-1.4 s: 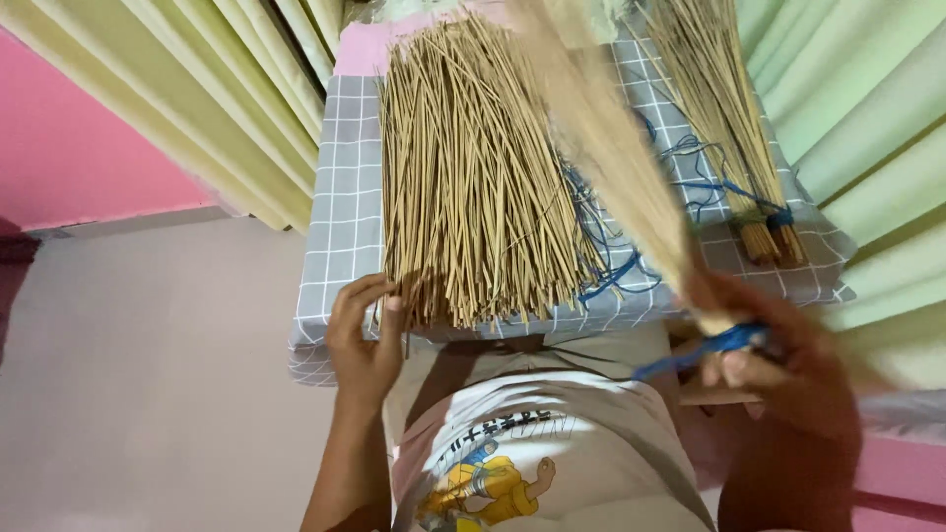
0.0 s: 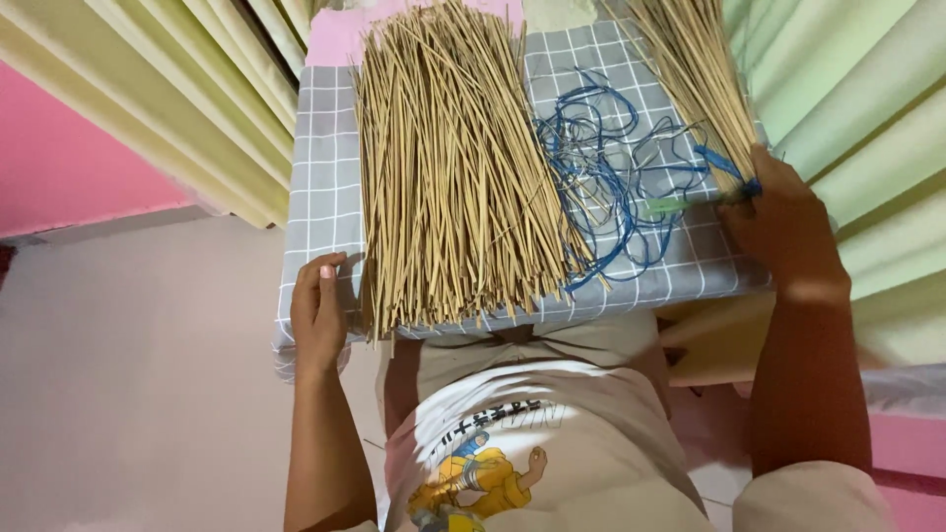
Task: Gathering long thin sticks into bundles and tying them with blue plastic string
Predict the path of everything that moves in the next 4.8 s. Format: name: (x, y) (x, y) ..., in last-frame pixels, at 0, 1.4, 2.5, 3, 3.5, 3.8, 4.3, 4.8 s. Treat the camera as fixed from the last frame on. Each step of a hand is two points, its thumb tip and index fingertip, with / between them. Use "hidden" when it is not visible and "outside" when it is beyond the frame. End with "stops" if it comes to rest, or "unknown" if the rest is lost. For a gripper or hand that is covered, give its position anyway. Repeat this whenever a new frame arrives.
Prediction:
handful of long thin sticks: hidden hidden hidden hidden hidden (365, 188) (355, 185) (333, 172)
left hand: (327, 268)/(344, 258) (362, 262)/(333, 236) (393, 205)/(381, 219) (387, 210)/(379, 222) (392, 216)/(380, 222) (384, 212)/(377, 219) (366, 202)/(366, 212) (341, 178)/(348, 186)
right hand: (730, 209)/(754, 147) (710, 205)/(741, 151) (649, 200)/(662, 162) stops

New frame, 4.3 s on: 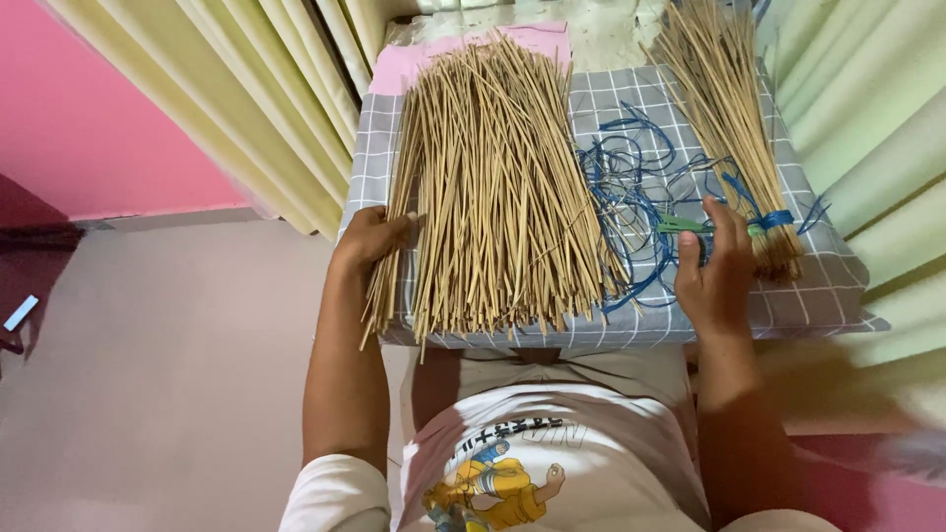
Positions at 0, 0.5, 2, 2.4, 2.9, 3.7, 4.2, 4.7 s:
handful of long thin sticks: (396, 199) (377, 186) (261, 91) (273, 117) (364, 127) (467, 144) (461, 139) (468, 144)
left hand: (405, 216)/(404, 226) (384, 192)/(390, 200) (302, 98)/(317, 116) (367, 198)/(378, 213) (384, 228)/(377, 245) (429, 241)/(401, 245) (420, 238)/(393, 239) (415, 233)/(392, 234)

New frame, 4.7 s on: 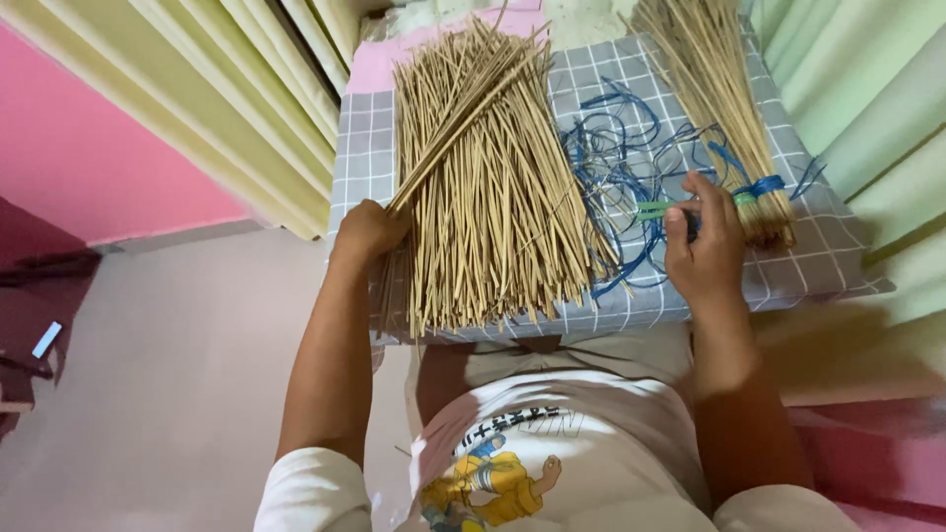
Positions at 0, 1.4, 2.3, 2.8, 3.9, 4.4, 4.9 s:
handful of long thin sticks: (451, 130) (192, 121) (232, 113) (215, 212) (244, 137) (391, 89) (428, 109)
left hand: (404, 225)/(382, 228) (349, 213)/(356, 224) (401, 193)/(437, 235) (359, 216)/(402, 252) (422, 189)/(478, 184) (476, 227)/(498, 223) (484, 248)/(504, 251)
right hand: (672, 210)/(688, 174) (671, 206)/(684, 170) (457, 257)/(459, 261) (736, 192)/(598, 108) (493, 252)/(489, 231) (487, 257)/(472, 237) (512, 245)/(500, 232)

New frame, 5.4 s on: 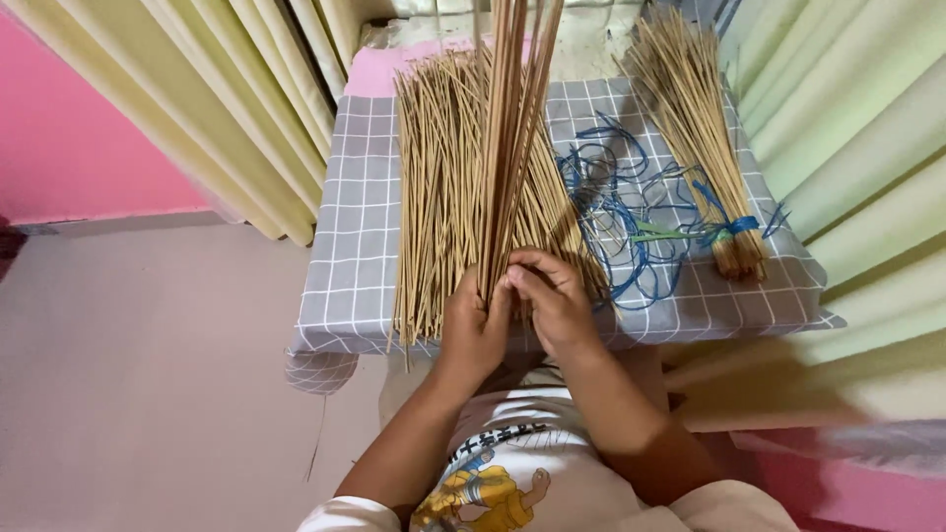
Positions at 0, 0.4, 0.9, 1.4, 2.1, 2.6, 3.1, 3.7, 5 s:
handful of long thin sticks: (508, 133) (491, 147) (393, 152) (413, 152) (448, 156) (487, 147) (440, 144) (495, 170) (417, 191)
small bunch of a few thin sticks: hidden hidden (657, 134) (626, 141) (621, 138) (621, 139) (632, 177) (601, 175) (532, 206)
left hand: (504, 285)/(510, 288) (505, 288)/(517, 300) (463, 269)/(476, 277) (475, 273)/(475, 273) (490, 280)/(493, 273) (502, 289)/(510, 277) (483, 281)/(497, 280) (502, 299)/(506, 298) (471, 283)/(469, 297)
right hand: (512, 274)/(508, 262) (513, 274)/(513, 272) (606, 234)/(597, 228) (552, 258)/(518, 242) (530, 266)/(508, 251) (515, 272)/(507, 268) (565, 252)/(547, 255) (519, 283)/(509, 278) (478, 330)/(470, 299)

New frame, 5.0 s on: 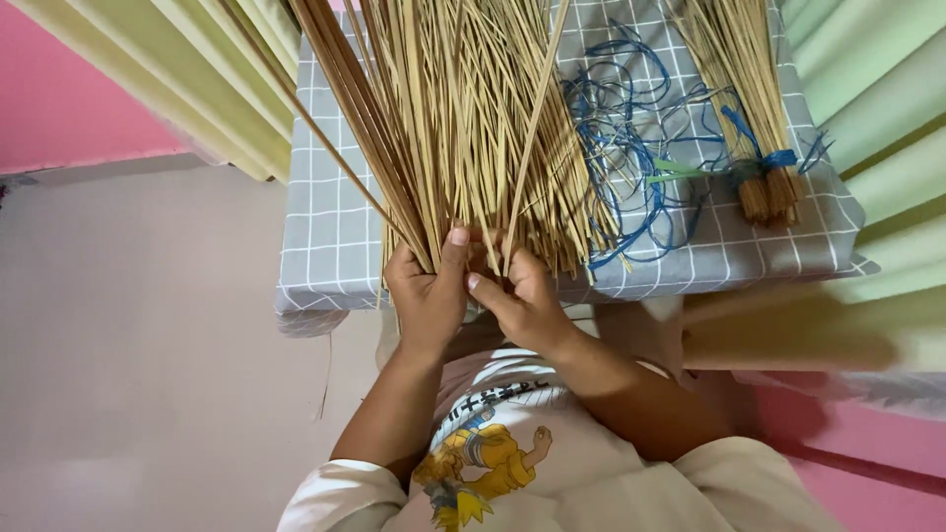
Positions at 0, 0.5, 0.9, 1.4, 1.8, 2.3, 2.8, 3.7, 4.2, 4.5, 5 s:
handful of long thin sticks: (392, 118) (395, 117) (393, 117) (393, 115) (393, 115) (404, 140) (412, 145) (432, 121) (437, 114) (436, 135) (417, 153)
small bunch of a few thin sticks: (532, 133) (536, 129) (534, 129) (535, 127) (540, 127) (526, 153) (520, 157) (533, 133) (558, 130) (493, 156) (471, 170)
left hand: (461, 228)/(460, 244) (465, 228)/(463, 246) (465, 230)/(463, 244) (463, 230)/(462, 244) (462, 231)/(460, 240) (458, 234)/(459, 231) (467, 233)/(470, 235) (472, 242)/(476, 237) (474, 238)/(477, 227) (478, 240)/(477, 233) (468, 241)/(464, 233)
right hand: (472, 279)/(463, 244) (475, 283)/(466, 243) (476, 282)/(467, 243) (475, 282)/(467, 243) (475, 278)/(470, 234) (478, 270)/(470, 228) (482, 258)/(467, 240) (527, 231)/(508, 201) (535, 231)/(532, 225) (489, 249)/(479, 237) (477, 262)/(459, 233)

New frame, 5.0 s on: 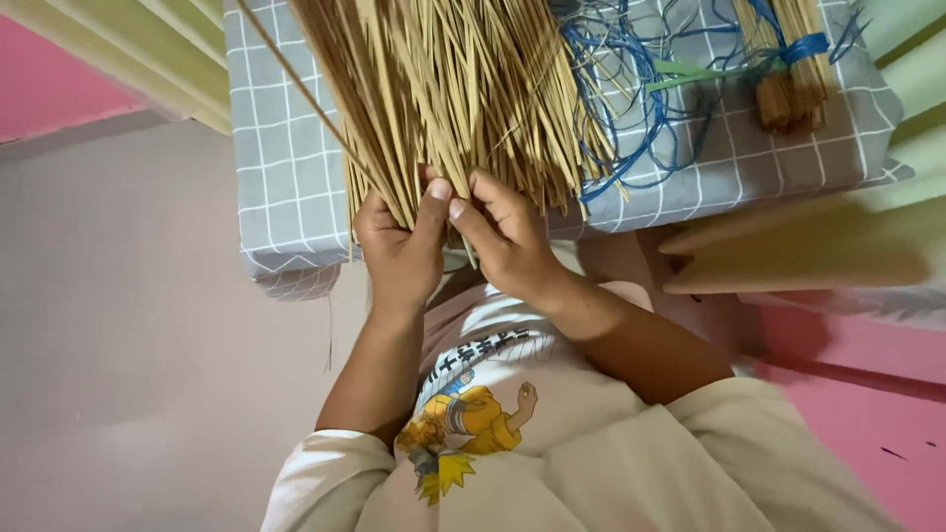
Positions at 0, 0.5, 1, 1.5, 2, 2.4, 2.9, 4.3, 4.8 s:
handful of long thin sticks: (370, 86) (385, 72) (397, 52) (380, 33) outside outside outside outside outside
small bunch of a few thin sticks: (436, 100) (512, 75) (537, 38) (567, 12) outside outside outside outside outside
left hand: (441, 186)/(436, 177) (416, 154)/(431, 147) (435, 168)/(437, 154) (436, 169)/(435, 149) (425, 153)/(428, 148) (427, 146)/(425, 125) (435, 140)/(415, 114) (445, 154)/(456, 144) (476, 173)/(484, 148)
right hand: (453, 209)/(431, 177) (479, 173)/(464, 154) (515, 153)/(494, 148) (518, 151)/(499, 130) (505, 151)/(485, 113) (497, 147)/(477, 111) (507, 126)/(487, 103) (523, 117)/(488, 106) (499, 141)/(487, 130)

